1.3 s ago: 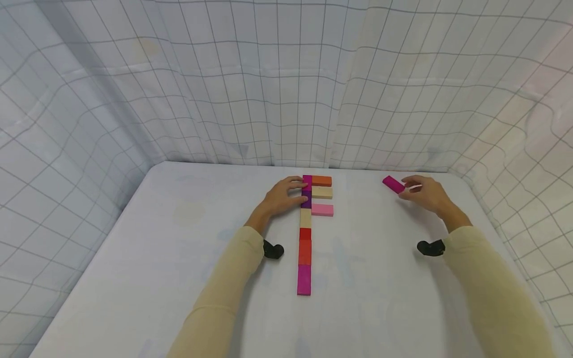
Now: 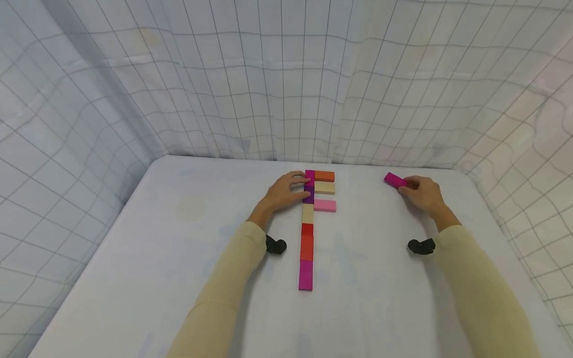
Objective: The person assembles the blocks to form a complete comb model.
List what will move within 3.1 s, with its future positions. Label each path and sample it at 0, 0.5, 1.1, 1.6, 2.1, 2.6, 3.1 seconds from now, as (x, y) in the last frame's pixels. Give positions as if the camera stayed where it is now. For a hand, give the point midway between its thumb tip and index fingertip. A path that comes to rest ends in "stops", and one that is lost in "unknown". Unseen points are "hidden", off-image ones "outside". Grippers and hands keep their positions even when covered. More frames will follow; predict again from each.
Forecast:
magenta rectangular block: (396, 181) (385, 181) (369, 189) (355, 202) (344, 214) (330, 221) (326, 223)
right hand: (391, 184) (382, 184) (367, 191) (353, 203) (342, 216) (329, 223) (324, 223)

